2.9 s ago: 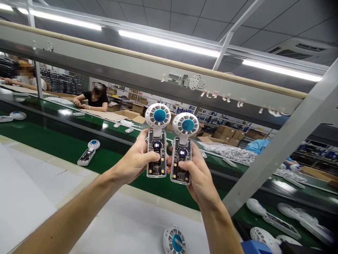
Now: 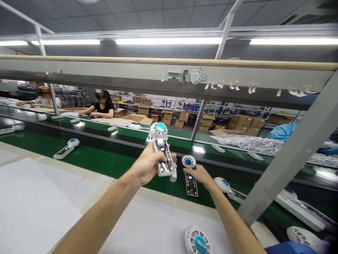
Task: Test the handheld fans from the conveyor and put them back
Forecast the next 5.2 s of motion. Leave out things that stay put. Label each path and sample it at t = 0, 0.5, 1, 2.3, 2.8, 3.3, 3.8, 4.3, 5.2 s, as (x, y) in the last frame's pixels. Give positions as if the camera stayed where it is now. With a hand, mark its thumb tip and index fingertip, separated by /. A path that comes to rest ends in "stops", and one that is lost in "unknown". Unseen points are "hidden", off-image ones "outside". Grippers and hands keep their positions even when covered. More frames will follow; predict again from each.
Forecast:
white handheld fan with blue center: (162, 149) (160, 150) (151, 155) (122, 162) stops
white handheld fan with blue center: (190, 175) (178, 177) stops
white handheld fan with blue center: (173, 174) (173, 174) (173, 174) (147, 160) (135, 150) (171, 134) (174, 142) (168, 141) (165, 140)
white handheld fan with blue center: (231, 190) hidden hidden (206, 158) (204, 148) (216, 142) (213, 143) (202, 144) (198, 145)
left hand: (167, 159)/(166, 144) (163, 160)/(162, 146) (153, 159)/(151, 152) (145, 164)/(142, 162) (139, 149)/(137, 150) (164, 146)/(164, 137) (178, 157)/(167, 133) (178, 157)/(166, 132) (175, 156)/(165, 134)

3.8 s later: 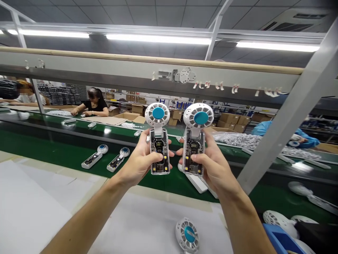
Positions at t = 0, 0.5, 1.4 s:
white handheld fan with blue center: (158, 138) (155, 137) (151, 137)
white handheld fan with blue center: (196, 139) (187, 140) (183, 141)
right hand: (190, 153)/(196, 126) (183, 153)/(190, 128) (182, 155)/(185, 130)

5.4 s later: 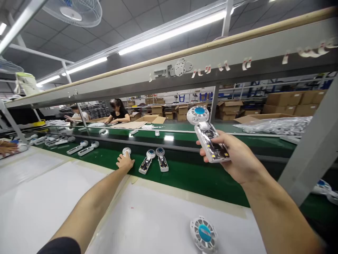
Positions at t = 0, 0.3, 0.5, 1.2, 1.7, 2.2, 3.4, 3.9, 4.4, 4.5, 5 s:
white handheld fan with blue center: (126, 157) (134, 149) (153, 144) (106, 123) hidden hidden (104, 129) (64, 146) (136, 155) (156, 164) (151, 168)
white handheld fan with blue center: (207, 134) (209, 130) (203, 128) (161, 129) (139, 133) (134, 134) (120, 131) (160, 149) (178, 157) (175, 170) (164, 169)
white handheld fan with blue center: hidden hidden hidden (193, 176) (193, 176) (193, 176) (193, 176) (193, 176) (193, 176) (190, 174) (183, 168)
left hand: (134, 156)/(130, 153) (139, 144)/(138, 145) (153, 147)/(157, 143) (163, 146)/(154, 123) (161, 146)/(155, 123) (163, 149)/(158, 126) (159, 142)/(155, 128) (87, 131)/(78, 137) (173, 149)/(169, 150) (174, 153)/(171, 154) (154, 158)/(150, 157)
right hand: (208, 139)/(202, 135) (206, 140)/(199, 130) (201, 142)/(197, 128) (186, 150)/(191, 129) (179, 151)/(181, 130) (180, 154)/(182, 130) (180, 146)/(188, 127) unknown

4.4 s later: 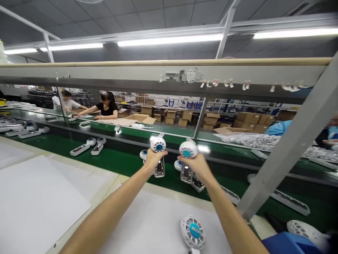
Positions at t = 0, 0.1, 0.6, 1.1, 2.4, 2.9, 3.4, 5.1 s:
white handheld fan with blue center: (158, 155) (163, 165) (67, 137) stops
white handheld fan with blue center: (187, 159) (178, 171) (167, 170) stops
white handheld fan with blue center: (144, 157) (144, 157) (139, 160) hidden (161, 133) (159, 132) (155, 133) (150, 164)
white handheld fan with blue center: (193, 179) (189, 176) (178, 170) (175, 169) (186, 137) (183, 137) (184, 139) (202, 169)
left hand: (169, 150)/(164, 151) (167, 154)/(164, 155) (145, 158)/(141, 156) unknown
right hand: (180, 156)/(183, 157) (172, 163)/(175, 164) (180, 175)/(179, 172) (170, 176)/(173, 173) (184, 154)/(187, 133) (182, 159)/(185, 131) (185, 156)/(186, 134) (194, 164)/(196, 161)

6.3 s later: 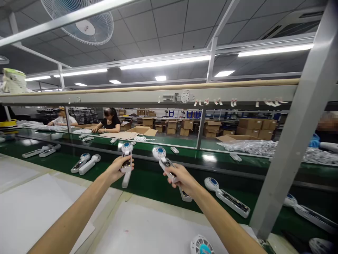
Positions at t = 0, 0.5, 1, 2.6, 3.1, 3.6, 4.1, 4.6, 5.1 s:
white handheld fan with blue center: (127, 157) hidden (153, 150) (153, 143) (109, 150) (126, 155) (164, 177) (159, 180) (159, 180)
white handheld fan with blue center: (165, 164) (203, 149) (183, 152) (175, 142) (180, 151) (185, 161) (183, 184) (173, 186) (173, 186)
white handheld fan with blue center: (227, 198) (227, 198) (227, 198) (227, 198) (227, 198) (227, 198) (227, 198) (148, 179) (162, 168)
white handheld fan with blue center: hidden hidden hidden hidden (196, 182) (196, 182) (194, 189) (192, 192) (197, 162)
left hand: (132, 157)/(133, 158) (171, 164)/(157, 142) (167, 167)/(160, 142) (159, 157)/(157, 143) (125, 142)/(118, 145) (145, 153)/(140, 151) (169, 170)/(165, 169) (147, 167)/(143, 166) (150, 156)/(152, 158)
right hand: (166, 171)/(166, 169) (192, 161)/(192, 147) (189, 168)/(191, 150) (196, 161)/(194, 148) unknown

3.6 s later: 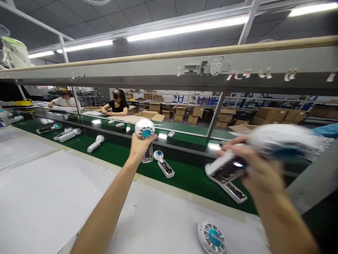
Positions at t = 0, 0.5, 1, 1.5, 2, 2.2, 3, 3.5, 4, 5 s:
white handheld fan with blue center: (145, 135) (180, 163) (174, 166) stops
white handheld fan with blue center: hidden (200, 173) (189, 173) stops
white handheld fan with blue center: (164, 164) (164, 164) (155, 161) (169, 147) (211, 125) (204, 130) (190, 127) (195, 123) (202, 123) (146, 134)
white handheld fan with blue center: (228, 186) (210, 180) (201, 177) (212, 148) (231, 138) (232, 138) (222, 140) (220, 141) (221, 139) hidden
left hand: (157, 136)/(152, 134) (179, 156)/(175, 153) (156, 150)/(152, 149) (160, 140)/(162, 142) (195, 144)/(174, 117) (200, 148)/(180, 119) (194, 149)/(185, 123) (191, 151)/(181, 125) (191, 150)/(182, 127) (159, 126)/(157, 131)
right hand: (216, 147)/(221, 147) (198, 166)/(198, 169) (200, 184)/(203, 180) (209, 150)/(209, 150) (225, 153)/(223, 135) (223, 154)/(222, 133) (214, 153)/(214, 138) (215, 152)/(212, 133) (217, 151)/(216, 130) unknown

